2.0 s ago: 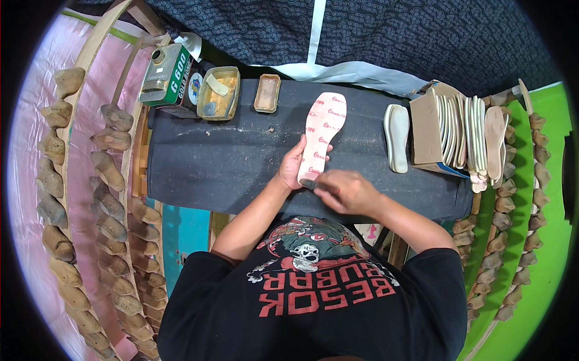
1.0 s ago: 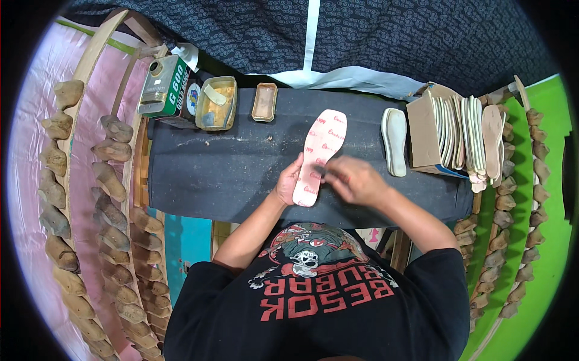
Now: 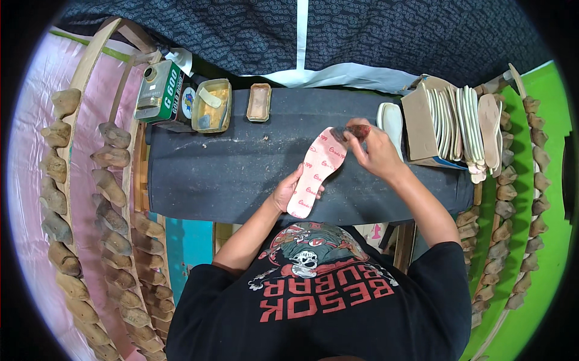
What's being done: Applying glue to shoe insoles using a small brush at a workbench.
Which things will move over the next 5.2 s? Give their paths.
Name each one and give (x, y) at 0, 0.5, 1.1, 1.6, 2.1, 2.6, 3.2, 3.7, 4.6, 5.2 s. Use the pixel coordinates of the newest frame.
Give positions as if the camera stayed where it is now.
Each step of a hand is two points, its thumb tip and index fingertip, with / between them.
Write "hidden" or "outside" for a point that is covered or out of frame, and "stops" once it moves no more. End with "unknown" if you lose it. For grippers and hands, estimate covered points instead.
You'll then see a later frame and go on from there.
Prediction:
pale insole with red print: (317, 171) (315, 171) (314, 169) (315, 161) (322, 145) (320, 143) (315, 145) (272, 175) (259, 161) (317, 198)
small red-handled glue brush: (348, 133) (352, 129) (357, 147) (334, 166) (323, 189) (330, 155) (314, 167) (276, 97) (259, 118) (259, 118)
left hand: (297, 163)/(320, 171) (296, 165)/(319, 172) (296, 162)/(318, 169) (299, 155)/(319, 160) (301, 139)/(326, 145) (301, 134)/(322, 137) (297, 139)/(320, 141) (257, 172)/(274, 170) (243, 157)/(259, 152) (306, 185)/(322, 193)
right hand: (343, 144)/(345, 134) (348, 135)/(351, 129) (356, 157)/(359, 147) (332, 178)/(334, 166) (321, 196)/(323, 186) (333, 164)/(330, 152) (318, 180)/(313, 166) (273, 97)/(278, 98) (280, 125)/(275, 110) (357, 152)/(336, 158)

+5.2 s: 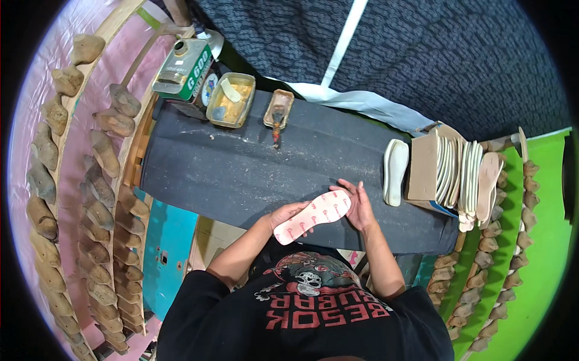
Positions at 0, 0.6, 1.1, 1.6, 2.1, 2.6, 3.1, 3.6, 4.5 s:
pale insole with red print: (312, 216) (347, 234) (313, 269) (280, 310) (243, 317) (255, 317) (236, 303) (217, 293) (215, 293)
left hand: (305, 201)/(318, 212) (307, 223)/(326, 221) (265, 280)/(279, 265) (255, 316)/(263, 308) (228, 326)/(229, 319) (247, 328)/(251, 323) (230, 316)/(234, 312) (209, 300)/(212, 296) (223, 314)/(227, 309)
right hand: (362, 181)/(339, 182) (385, 207)/(369, 210) (351, 231)/(330, 235) (295, 282)/(286, 285) (247, 295)/(244, 292) (245, 296)/(250, 300) (228, 288)/(234, 286) (215, 277)/(219, 271) (284, 293)/(289, 288)

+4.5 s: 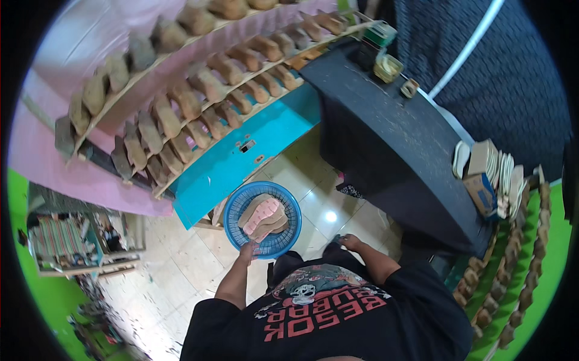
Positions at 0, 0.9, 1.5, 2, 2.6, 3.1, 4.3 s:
pale insole with red print: (461, 159) (461, 159) (461, 159) (461, 159) (455, 157) (461, 154) (447, 168)
left hand: (253, 241)/(256, 241) (341, 208)/(341, 206) (410, 178)/(412, 178) (441, 166)/(439, 167) (448, 158)/(443, 161) (454, 156)/(452, 156) (440, 160)/(443, 179)
right hand: (335, 241)/(339, 241) (383, 257)/(384, 257) (410, 212)/(407, 209) (450, 179)/(456, 175) (443, 168)/(450, 166) (448, 167)/(455, 163) (457, 160)/(449, 154)

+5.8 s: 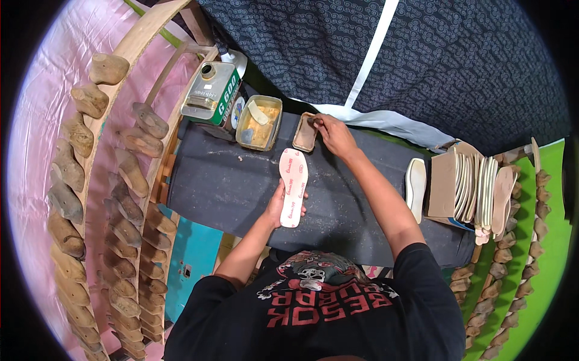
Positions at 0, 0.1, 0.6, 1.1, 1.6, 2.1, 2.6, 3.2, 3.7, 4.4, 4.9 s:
pale insole with red print: (293, 187) (294, 187) (295, 185) (295, 185) (293, 185) (293, 185) (293, 190) (293, 194) (304, 196) (335, 205) (362, 200)
small red-handled glue brush: (315, 122) (314, 121) (310, 130) (302, 137) (310, 130) (309, 121) (311, 120) (310, 121) (342, 162) (371, 178) (373, 237)
left hand: (280, 178)/(304, 186) (281, 177)/(305, 185) (282, 177)/(305, 183) (282, 176)/(304, 183) (281, 175)/(304, 184) (280, 176)/(303, 186) (279, 180)/(303, 190) (280, 185)/(303, 193) (291, 185)/(317, 195) (319, 192)/(346, 207) (343, 187)/(365, 193)
right hand: (318, 125)/(318, 121) (317, 124)/(317, 122) (312, 130)/(314, 129) (303, 135)/(306, 134) (310, 118)/(314, 119) (308, 119)/(310, 117) (314, 119)/(316, 118) (309, 119)/(312, 116) (352, 147)/(350, 149) (369, 181)/(373, 175) (368, 239)/(373, 230)

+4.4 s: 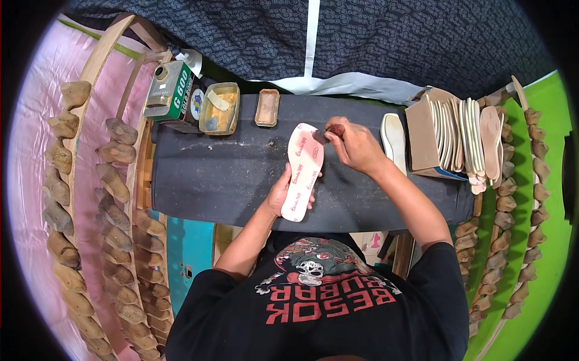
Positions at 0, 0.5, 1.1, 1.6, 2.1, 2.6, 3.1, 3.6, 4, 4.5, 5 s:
pale insole with red print: (302, 171) (325, 160) (337, 160) (319, 155) (325, 154) (328, 157) (321, 165) (331, 168) (328, 171) stops
small red-handled glue brush: (328, 134) (341, 195) (350, 207) (332, 174) (347, 141) (337, 178) (331, 181) (352, 134) (357, 123) (350, 160) (347, 191)
left hand: (286, 163)/(319, 174) (309, 153)/(336, 155) (319, 155)/(348, 156) (301, 148)/(329, 149) (309, 145)/(336, 151) (314, 149)/(340, 154) (306, 157)/(333, 163) (317, 163)/(342, 174) (312, 168)/(339, 177) (306, 163)/(334, 167) (309, 165)/(337, 172)
right hand: (330, 139)/(331, 132) (341, 200)/(343, 189) (350, 217)/(350, 204) (338, 183)/(336, 173) (343, 153)/(348, 140) (339, 182)/(337, 169) (336, 185)/(337, 172) (356, 140)/(360, 128) (356, 129)/(361, 119) (353, 161)/(354, 150) (351, 194)/(351, 184)

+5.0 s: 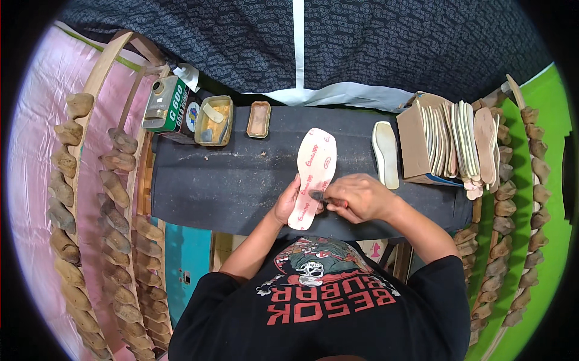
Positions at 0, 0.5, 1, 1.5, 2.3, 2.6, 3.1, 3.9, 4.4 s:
pale insole with red print: (312, 178) (312, 180) (313, 177) (315, 172) (316, 166) (304, 160) (318, 167) (312, 170) (317, 170)
small red-handled glue brush: (327, 199) (324, 186) (337, 151) (342, 141) (332, 145) (312, 217) (336, 139) (330, 145) (342, 134)
left hand: (296, 174)/(324, 180) (296, 176)/(326, 182) (297, 170)/(329, 182) (297, 165)/(326, 170) (298, 157)/(327, 160) (287, 152)/(315, 150) (300, 159)/(329, 161) (294, 164)/(322, 166) (301, 163)/(329, 169)
right hand: (332, 201)/(331, 191) (330, 191)/(326, 180) (342, 157)/(341, 146) (342, 153)/(345, 143) (335, 153)/(336, 142) (315, 224)/(314, 214) (336, 149)/(335, 138) (335, 145)/(334, 136) (341, 136)/(342, 127)

